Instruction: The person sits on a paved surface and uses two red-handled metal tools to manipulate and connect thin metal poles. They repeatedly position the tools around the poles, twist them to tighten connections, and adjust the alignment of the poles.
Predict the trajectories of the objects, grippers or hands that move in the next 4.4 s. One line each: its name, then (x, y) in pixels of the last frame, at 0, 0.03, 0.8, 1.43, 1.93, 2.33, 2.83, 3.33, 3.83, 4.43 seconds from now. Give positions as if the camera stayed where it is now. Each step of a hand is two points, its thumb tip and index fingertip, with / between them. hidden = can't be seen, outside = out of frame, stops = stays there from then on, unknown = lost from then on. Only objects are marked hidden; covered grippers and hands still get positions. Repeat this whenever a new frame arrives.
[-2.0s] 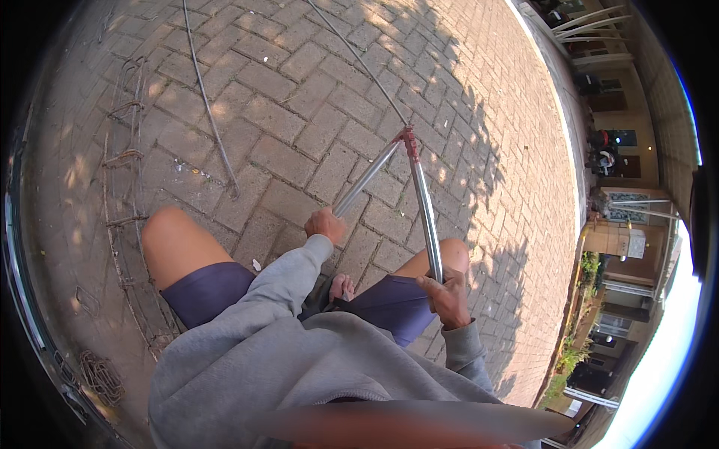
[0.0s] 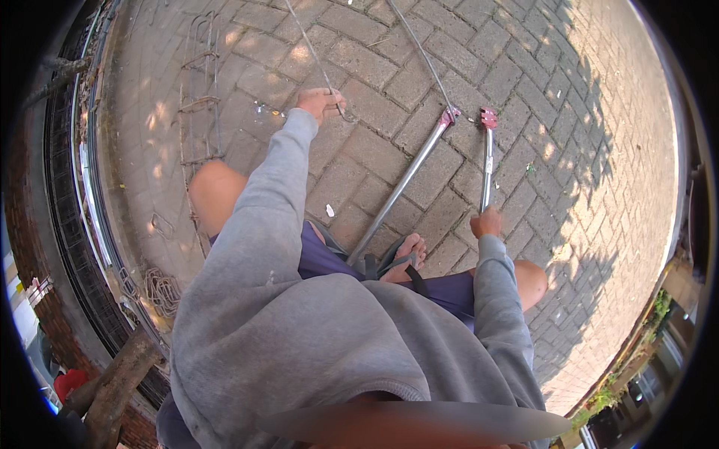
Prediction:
long red-headed rebar bender: (402, 185) (402, 185) (427, 177) (397, 147) (365, 127) (371, 119) (354, 109) (391, 93) (405, 132) (397, 142)
thin hooked steel rod: (308, 43) (309, 43) (322, 26) outside outside outside outside outside outside outside
left hand: (337, 96)/(339, 94) (338, 95)/(340, 93) (353, 71)/(359, 68) (345, 39)/(358, 30) (297, 23)/(306, 20) (276, 16)/(293, 5) outside outside outside outside
right hand: (477, 211)/(488, 211) (475, 210)/(485, 209) (418, 171)/(416, 176) (371, 165)/(375, 173) (344, 152)/(354, 159) (349, 148)/(361, 150) (343, 139)/(355, 137) (356, 119)/(365, 119) (380, 154)/(382, 155) (369, 156)/(379, 170)

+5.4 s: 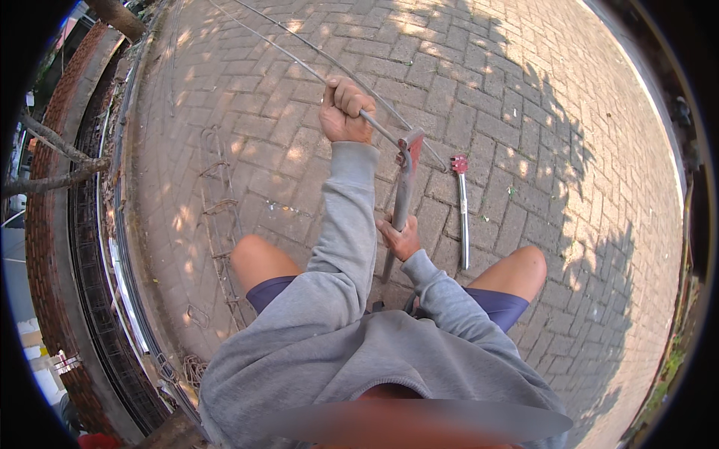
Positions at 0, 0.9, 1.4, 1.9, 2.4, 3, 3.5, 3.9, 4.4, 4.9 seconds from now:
long red-headed rebar bender: (401, 208) (390, 203) (388, 206) (392, 220) (400, 233) (404, 246) (399, 258) (398, 244) (401, 239) (411, 227)
short red-headed rebar bender: (464, 213) (464, 213) (464, 213) (464, 213) (464, 213) (464, 213) (464, 213) (464, 213) (465, 211) (492, 206)
thin hooked steel rod: (294, 58) (289, 59) (286, 50) (298, 73) (305, 95) (300, 116) (302, 139) (329, 142) (341, 153) (349, 141)
left hand: (328, 80)/(327, 87) (351, 123)/(361, 119) (346, 125)/(345, 125) (346, 144)/(353, 141) (350, 156)/(357, 149) (355, 177)/(358, 171) (334, 193)/(340, 177) (415, 239)/(418, 226) (419, 228)/(420, 220) (427, 219)/(428, 216)
right hand: (376, 224)/(385, 231) (371, 221)/(380, 226) (371, 218)/(381, 231) (378, 236)/(385, 243) (384, 245)/(393, 253) (385, 261)/(393, 272) (381, 269)/(389, 275) (382, 272)/(386, 268) (457, 229)/(474, 223) (493, 219)/(497, 228)

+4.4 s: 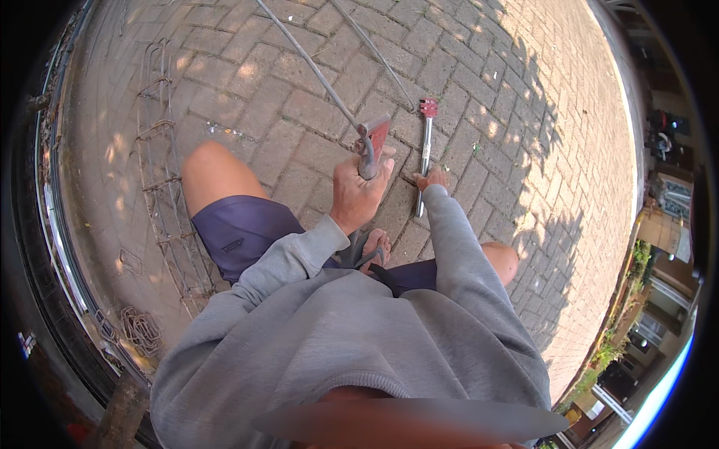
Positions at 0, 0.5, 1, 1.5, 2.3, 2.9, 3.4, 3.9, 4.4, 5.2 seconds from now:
long red-headed rebar bender: (366, 174) (379, 162) (404, 154) (404, 146) (416, 126) (415, 127) (403, 140) (407, 147) (421, 151) (396, 191)
short red-headed rebar bender: (426, 157) (462, 157) (510, 204) (474, 211) (442, 228) (434, 231) (395, 219) (465, 232) (466, 221) (467, 222)
thin hooked steel rod: (311, 64) (323, 53) (359, 52) (368, 58) (368, 58) (361, 50) (360, 52) (370, 58) (389, 63) (410, 71)
left hand: (390, 164)/(391, 155) (399, 156)/(401, 153) (417, 153)/(412, 150) (423, 157)/(415, 145) (420, 167)/(421, 155) (419, 165)/(417, 157) (408, 147)/(401, 150) (417, 148)/(411, 146) (432, 153)/(426, 152) (383, 209)/(380, 201)
right hand: (413, 174)/(431, 171) (458, 170)/(461, 181) (523, 270)/(534, 277) (519, 270)/(536, 263) (457, 285)/(475, 286) (445, 306)/(459, 308) (395, 289)/(408, 289) (496, 303)/(491, 309) (479, 291)/(478, 301) (477, 282)/(475, 296)

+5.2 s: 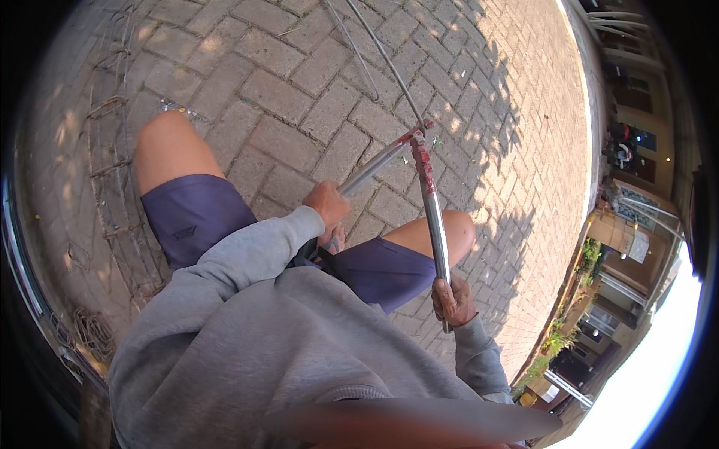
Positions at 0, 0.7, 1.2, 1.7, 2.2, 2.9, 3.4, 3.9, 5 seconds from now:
long red-headed rebar bender: (354, 182) (344, 180) (350, 175) (348, 173) (324, 172) (305, 197) stops
short red-headed rebar bender: (433, 219) (404, 208) (397, 208) (382, 199) (441, 182) (403, 171) (396, 171) (399, 171) (405, 171)
thin hooked steel rod: (388, 61) (374, 69) (381, 65) (379, 58) (328, 51) (307, 71) (289, 3) (220, 18) (220, 18)
left hand: (340, 199)/(336, 191) (335, 193)/(331, 191) (341, 188)/(334, 186) (342, 186)/(335, 184) (317, 189)/(311, 183) (311, 138)/(303, 139) (340, 128)/(335, 130) (213, 96)/(212, 98) (256, 107)/(248, 113)
right hand: (440, 277)/(436, 291) (395, 257)/(395, 274) (381, 252)/(377, 269) (359, 236)/(353, 254) (460, 235)/(476, 236) (390, 207)/(400, 213) (379, 209)/(388, 213) (385, 209)/(394, 210) (394, 212)/(400, 217)

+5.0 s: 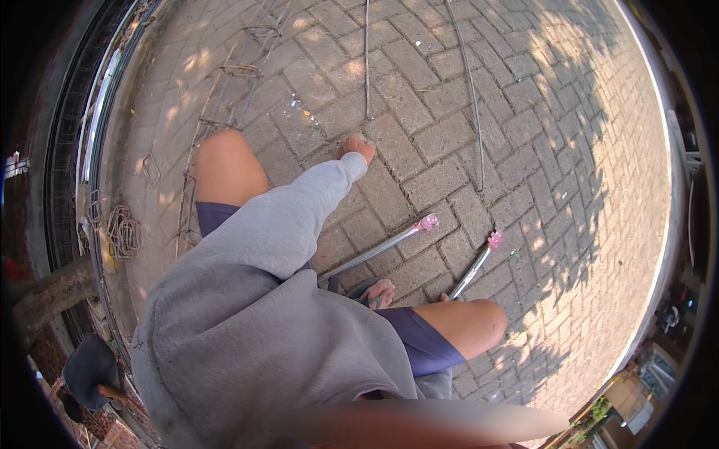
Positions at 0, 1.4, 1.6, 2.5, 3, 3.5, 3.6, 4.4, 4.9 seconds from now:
long red-headed rebar bender: (376, 249) (345, 125) (322, 133) (333, 180) stops
short red-headed rebar bender: (474, 267) (439, 77) (416, 60) (440, 89) (445, 89) (417, 100) (415, 99) (413, 102) (409, 89)
thin hooked steel rod: (366, 58) (366, 58) (366, 58) (366, 58) (356, 28) stops
left hand: (372, 146)/(364, 147) (361, 134)/(353, 138) (338, 138)/(333, 145) (377, 142)/(363, 132) (355, 122)/(353, 127) (357, 121)/(355, 124) (357, 120)/(354, 124) (367, 121)/(361, 122) (353, 115)/(353, 120)
right hand: (446, 300)/(448, 307) (461, 130)/(474, 123) (424, 108)/(427, 96) (447, 120)/(454, 102) (457, 113)/(459, 114) (447, 112)/(449, 112) (446, 110)/(448, 109) (443, 116)/(448, 110) (449, 96)/(443, 91)

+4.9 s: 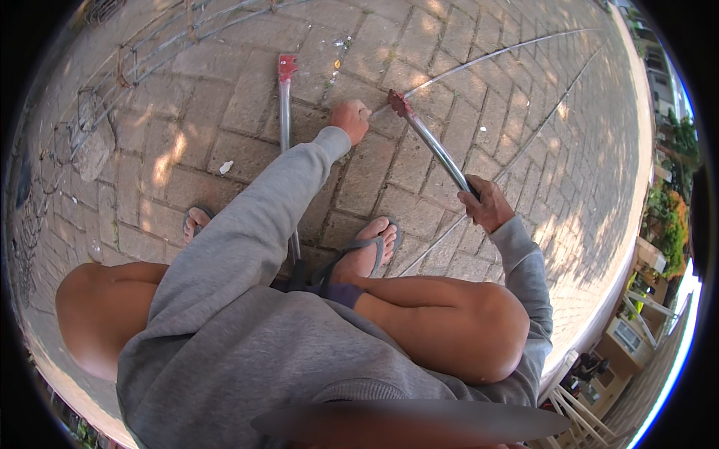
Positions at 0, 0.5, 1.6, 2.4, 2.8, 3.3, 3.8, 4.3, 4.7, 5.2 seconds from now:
long red-headed rebar bender: (285, 144) (285, 144) (285, 144) (285, 144) (285, 144) (286, 164) (373, 160) (489, 220) (530, 121) (447, 70)
short red-headed rebar bender: (438, 152) (444, 152) (425, 146) (401, 149) (387, 113) (357, 99) (381, 112) (349, 105) (368, 126) (386, 155)
thin hooked steel rod: (472, 62) (472, 62) (472, 49) (474, 47) (484, 50) (454, 67) (453, 59) (507, 22) (505, 11) (486, 21)
left hand: (369, 112)/(364, 115) (368, 108)/(365, 113) (355, 98)/(349, 100) (383, 129)/(381, 93) (402, 121)/(404, 91) (395, 115)/(375, 116) (376, 155)/(368, 130) (364, 122)/(350, 108) (407, 163)/(394, 157) (431, 198)/(418, 198)
right hand: (459, 197)/(458, 185) (477, 190)/(464, 167) (463, 191)/(449, 168) (417, 167)/(408, 151) (406, 125)/(397, 138) (285, 188)/(294, 178) (379, 189)/(381, 172) (475, 266)/(476, 256) (500, 165)/(504, 183) (452, 138)/(465, 154)

